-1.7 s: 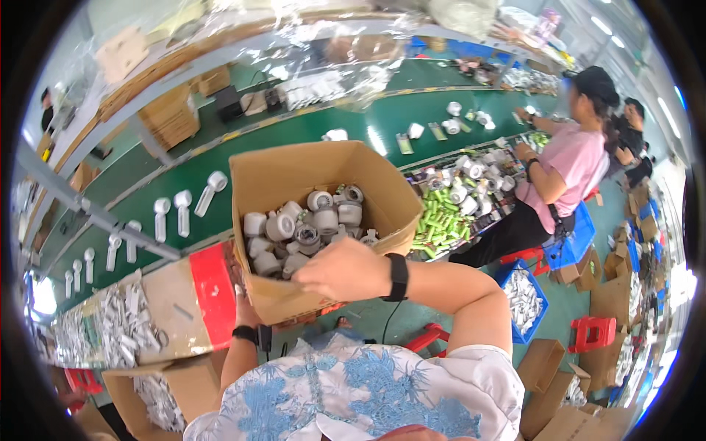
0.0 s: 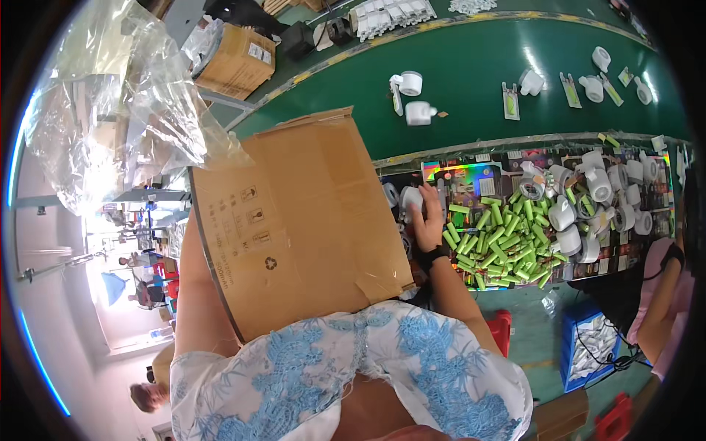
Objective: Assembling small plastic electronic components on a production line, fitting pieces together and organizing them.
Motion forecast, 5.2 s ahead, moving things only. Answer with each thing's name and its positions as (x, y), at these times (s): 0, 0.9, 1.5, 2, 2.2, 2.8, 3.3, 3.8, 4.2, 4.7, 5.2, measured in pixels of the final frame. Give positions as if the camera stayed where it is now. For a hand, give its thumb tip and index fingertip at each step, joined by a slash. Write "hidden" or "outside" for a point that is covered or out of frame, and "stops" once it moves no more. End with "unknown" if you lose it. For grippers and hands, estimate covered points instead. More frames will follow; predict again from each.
brown cardboard box: hidden hidden (208, 272) (214, 284) (219, 280) (216, 258) (196, 290) (206, 312) (221, 318) (226, 317) (276, 335)
batch of white plastic fan heads: (406, 209) (342, 213) stops
right hand: (416, 204)/(424, 188) (434, 213)/(450, 197) (251, 302)/(242, 302) (251, 292)/(243, 288) (258, 286)/(251, 280) (262, 280)/(256, 272) (254, 294)/(254, 289) (267, 312)/(260, 304) (279, 310)/(274, 304) (283, 305)/(279, 301) (313, 331)/(313, 336)

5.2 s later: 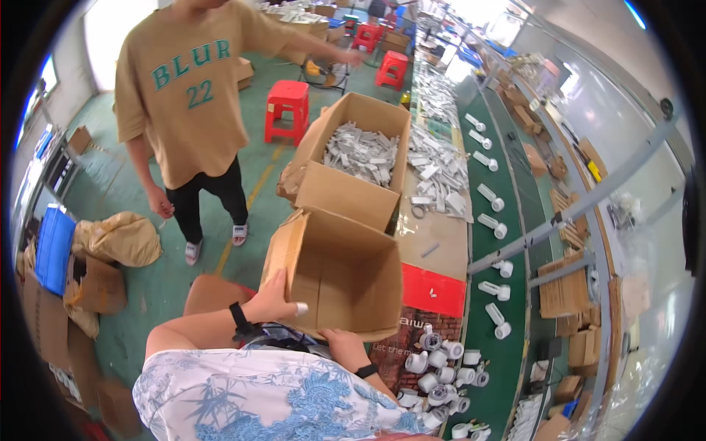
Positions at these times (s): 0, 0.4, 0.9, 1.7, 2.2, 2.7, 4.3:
brown cardboard box: (334, 276) (317, 284) (290, 281) (339, 271) stops
white plastic fan head: (472, 357) (472, 357) (472, 357) (472, 357) (464, 359) (514, 369) outside
left hand: (302, 305)/(291, 272) (251, 299)/(255, 295) (279, 302)/(276, 303) (370, 273)/(361, 276) (477, 363)/(479, 366) (509, 365)/(510, 370) outside
right hand: (332, 338)/(324, 331) (319, 341)/(312, 331) (361, 357)/(361, 350) (403, 362)/(407, 357) (413, 372)/(416, 369) (386, 431)/(392, 432) outside

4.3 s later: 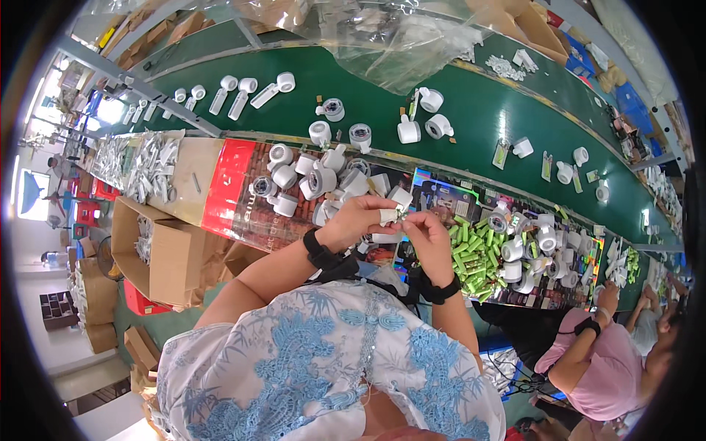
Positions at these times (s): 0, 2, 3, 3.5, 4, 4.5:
white plastic fan head: (389, 224) (431, 251) (497, 235) hidden hidden hidden
white plastic fan head: (332, 109) (332, 109) (332, 109) (333, 110) (343, 130) (360, 163)
left hand: (390, 211)/(398, 207) (432, 233)/(439, 227) (421, 216)/(429, 207) (308, 122)/(313, 117) (290, 127)/(289, 127) (364, 129)/(375, 117)
right hand: (407, 225)/(407, 224) (452, 244)/(453, 243) (536, 251)/(539, 247) (579, 246)/(582, 248) (508, 252)/(508, 247) (478, 231)/(479, 228)

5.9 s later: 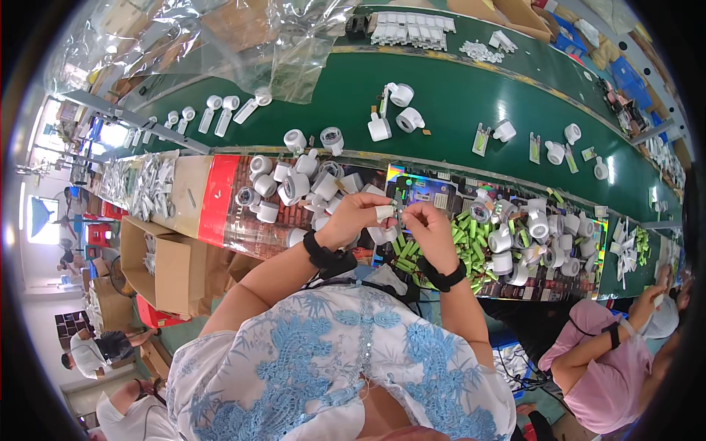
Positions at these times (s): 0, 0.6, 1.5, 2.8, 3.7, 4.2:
white plastic fan head: (383, 230) (392, 230) (584, 229) hidden hidden hidden
white plastic fan head: (331, 139) (331, 139) (331, 139) (340, 139) (384, 212) (381, 234)
left hand: (385, 210)/(392, 205) (382, 220)/(385, 210) (335, 189)/(342, 185) (331, 138)/(333, 134) (381, 207)/(389, 196) (381, 211)/(391, 207)
right hand: (406, 218)/(407, 216) (400, 223)/(402, 219) (573, 223)/(574, 225) (437, 221)/(436, 218) (434, 206)/(430, 194) (401, 217)/(400, 215)

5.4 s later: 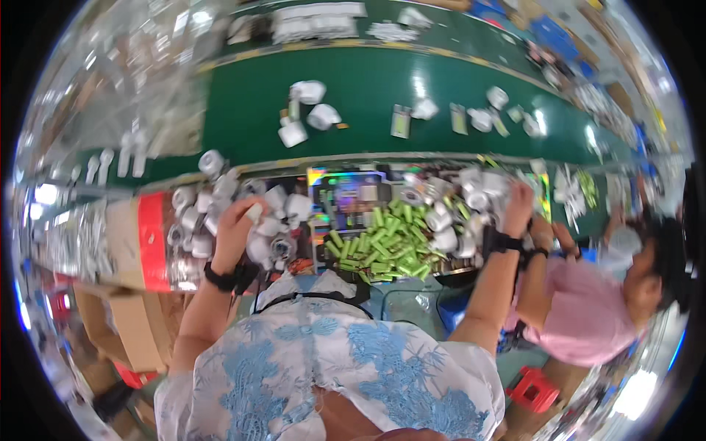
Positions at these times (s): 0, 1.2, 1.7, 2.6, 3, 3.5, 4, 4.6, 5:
white plastic fan head: (212, 163) (273, 126) (336, 225) (319, 236) (324, 220) (323, 228) (318, 234) (325, 227) (331, 230)
left hand: (259, 209)/(266, 206) (248, 135)/(250, 128) (323, 245)/(337, 231) (324, 230)/(330, 207) (312, 222)/(327, 199) (316, 214)/(323, 210) (314, 225)/(321, 218) (318, 224)/(322, 215) (320, 223)/(328, 215)
right hand: (516, 188)/(516, 185) (409, 219)/(410, 215) (434, 213)/(435, 209) (400, 237)/(402, 235) (359, 200)/(353, 188) (336, 217)/(335, 209) (335, 225)/(338, 221) (336, 223)/(338, 220) (342, 226)/(343, 224)

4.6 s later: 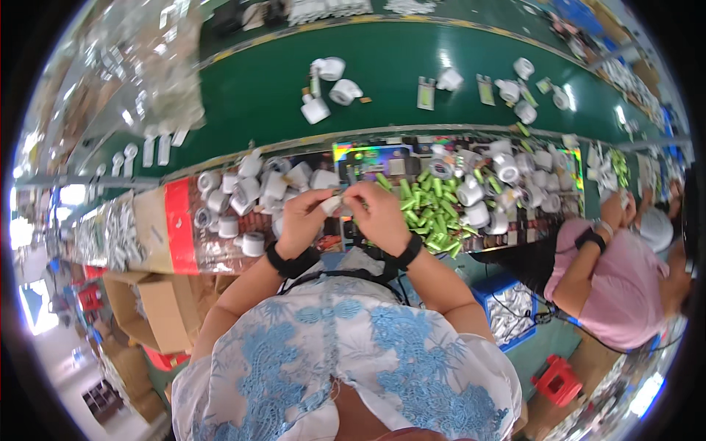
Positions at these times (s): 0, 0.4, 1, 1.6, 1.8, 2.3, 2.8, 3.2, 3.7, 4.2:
white plastic fan head: (340, 206) (344, 208) (361, 200) (557, 161) (568, 160) hidden hidden hidden hidden hidden
white plastic fan head: hidden hidden hidden hidden hidden (274, 187) (296, 177) (302, 187) (335, 193) (343, 201)
left hand: (333, 204)/(337, 194) (336, 203)/(343, 193) (359, 200)/(362, 191) (296, 182)/(303, 176) (274, 182)/(280, 174) (259, 181)/(260, 173) (287, 184)/(287, 179) (291, 192)/(294, 179) (320, 193)/(321, 185) (339, 196)/(350, 181)
right hand: (351, 201)/(353, 198) (357, 203)/(358, 200) (378, 197)/(381, 195) (577, 166)/(575, 164) (579, 169)/(575, 169) (427, 168)/(422, 164) (418, 202)/(418, 197) (387, 202)/(390, 201) (358, 191)/(363, 191) (369, 202)/(370, 200)

